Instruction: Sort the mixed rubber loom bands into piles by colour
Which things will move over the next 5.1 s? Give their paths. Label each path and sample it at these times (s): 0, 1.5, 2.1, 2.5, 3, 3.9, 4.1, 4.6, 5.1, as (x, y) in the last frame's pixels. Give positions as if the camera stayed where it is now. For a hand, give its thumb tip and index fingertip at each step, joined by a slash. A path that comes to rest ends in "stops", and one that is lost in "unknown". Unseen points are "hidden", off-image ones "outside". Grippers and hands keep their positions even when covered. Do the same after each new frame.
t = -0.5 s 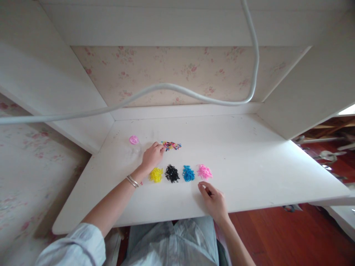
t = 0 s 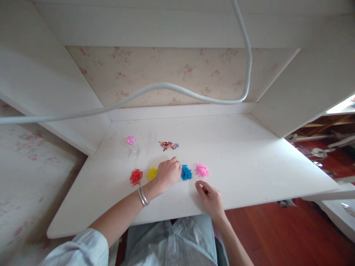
blue loom band: hidden (178, 145) (185, 163) hidden hidden hidden hidden hidden hidden
left hand: (182, 165)/(179, 169) (134, 193)/(136, 193) (137, 194)/(138, 193) (147, 182)/(150, 182) (176, 143)/(177, 145) (195, 160)/(194, 163) (198, 163)/(197, 166) (177, 160)/(179, 163) (134, 191)/(137, 188)
right hand: (198, 185)/(196, 185) (180, 145)/(179, 146) (186, 162)/(185, 166) (195, 163)/(192, 166) (211, 177)/(209, 177) (210, 175)/(208, 175) (210, 175)/(208, 175) (208, 175)/(205, 174) (194, 164)/(188, 165)

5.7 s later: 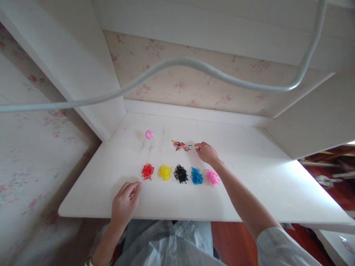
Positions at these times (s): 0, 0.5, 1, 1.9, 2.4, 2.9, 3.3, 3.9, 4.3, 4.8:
blue loom band: (190, 146) (195, 147) (200, 168) hidden hidden hidden hidden hidden hidden hidden
red loom band: hidden hidden hidden (190, 149) (192, 152) (148, 166) hidden hidden hidden hidden
left hand: (140, 187)/(142, 185) (141, 187)/(142, 186) (143, 188)/(143, 186) (142, 188)/(143, 186) (142, 189)/(143, 186) (141, 189)/(143, 187) (142, 188)/(144, 186) (175, 158)/(176, 159) (181, 149)/(178, 150) (181, 146)/(179, 146)
right hand: (198, 149)/(195, 147) (199, 147)/(197, 150) (203, 168)/(201, 172) (192, 150)/(190, 150) (194, 151)/(193, 154) (151, 166)/(151, 171) (167, 168)/(163, 171) (213, 192)/(210, 190) (211, 193)/(206, 190) (211, 193)/(206, 190)

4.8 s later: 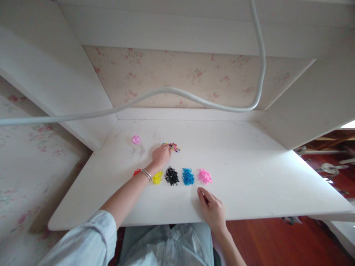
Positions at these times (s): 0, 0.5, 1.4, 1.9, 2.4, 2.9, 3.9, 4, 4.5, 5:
left hand: (170, 148)/(169, 148) (167, 149)/(166, 150) (133, 179)/(134, 177) (126, 184)/(127, 182) (123, 191)/(125, 189) stops
right hand: (200, 192)/(197, 190) (200, 193)/(197, 190) (198, 194)/(196, 192) (187, 176)/(186, 176) (172, 151)/(173, 153) (175, 150)/(174, 153) (178, 154)/(181, 156) (178, 154)/(181, 157) (181, 155)/(182, 157) (175, 155)/(174, 157)

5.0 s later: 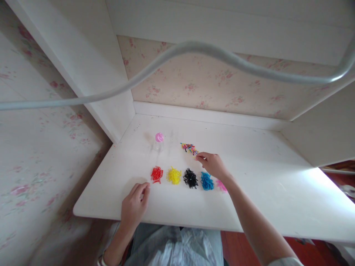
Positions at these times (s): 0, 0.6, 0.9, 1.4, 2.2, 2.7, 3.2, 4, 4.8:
yellow loom band: (196, 156) (175, 173) hidden hidden hidden hidden hidden hidden hidden
left hand: (148, 189)/(149, 186) (149, 189)/(150, 186) (154, 187)/(155, 184) (176, 167)/(180, 168) (199, 163)/(198, 161) (201, 159)/(197, 160) (201, 159)/(198, 160) (155, 179)/(155, 177) (148, 190)/(149, 188)
right hand: (199, 158)/(196, 160) (178, 172)/(177, 177) (206, 175)/(201, 178) (219, 196)/(214, 198) (218, 196)/(212, 198) (217, 196)/(212, 197) (217, 196)/(211, 197) (216, 194)/(212, 198) (199, 152)/(197, 149)

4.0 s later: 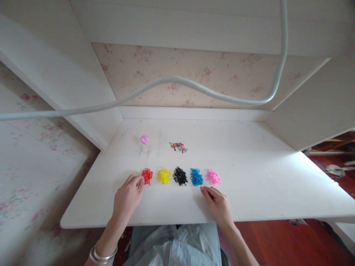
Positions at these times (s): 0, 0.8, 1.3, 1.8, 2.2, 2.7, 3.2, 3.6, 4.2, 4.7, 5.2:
pink loom band: hidden hidden (188, 151) (209, 169) hidden hidden hidden hidden hidden hidden hidden
pink loom band: hidden hidden hidden hidden hidden hidden hidden (179, 153) (212, 170) hidden hidden
left hand: (143, 181)/(143, 179) (136, 192)/(138, 190) (136, 193)/(138, 190) (145, 189)/(147, 187) (177, 163)/(177, 164) (184, 155)/(182, 154) (182, 152)/(181, 152) (182, 154)/(182, 157) (211, 170)/(210, 172) (187, 168)/(190, 169) (156, 198)/(161, 195)
right hand: (203, 189)/(200, 192) (186, 150)/(185, 147) (188, 151)/(188, 152) (211, 167)/(209, 168) (218, 177)/(215, 176) (222, 181)/(219, 180) (221, 181)/(218, 181) (222, 182)/(218, 182) (222, 182)/(218, 182) (224, 178)/(222, 178) (187, 154)/(185, 153)

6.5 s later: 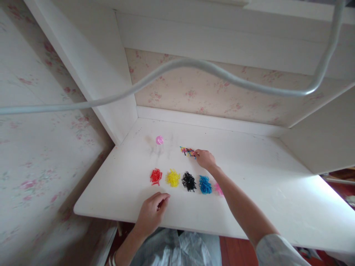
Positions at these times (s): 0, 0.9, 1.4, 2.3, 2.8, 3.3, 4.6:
pink loom band: hidden hidden hidden hidden hidden (191, 153) (223, 180)
left hand: (167, 199)/(172, 197) (168, 199)/(172, 197) (168, 199)/(172, 198) (189, 167)/(190, 168) (194, 158)/(192, 158) (195, 156)/(194, 156) (222, 178)/(220, 182)
right hand: (196, 154)/(194, 155) (192, 155)/(192, 156) (201, 153)/(201, 155) (233, 186)/(229, 186) (238, 189)/(233, 188) stops

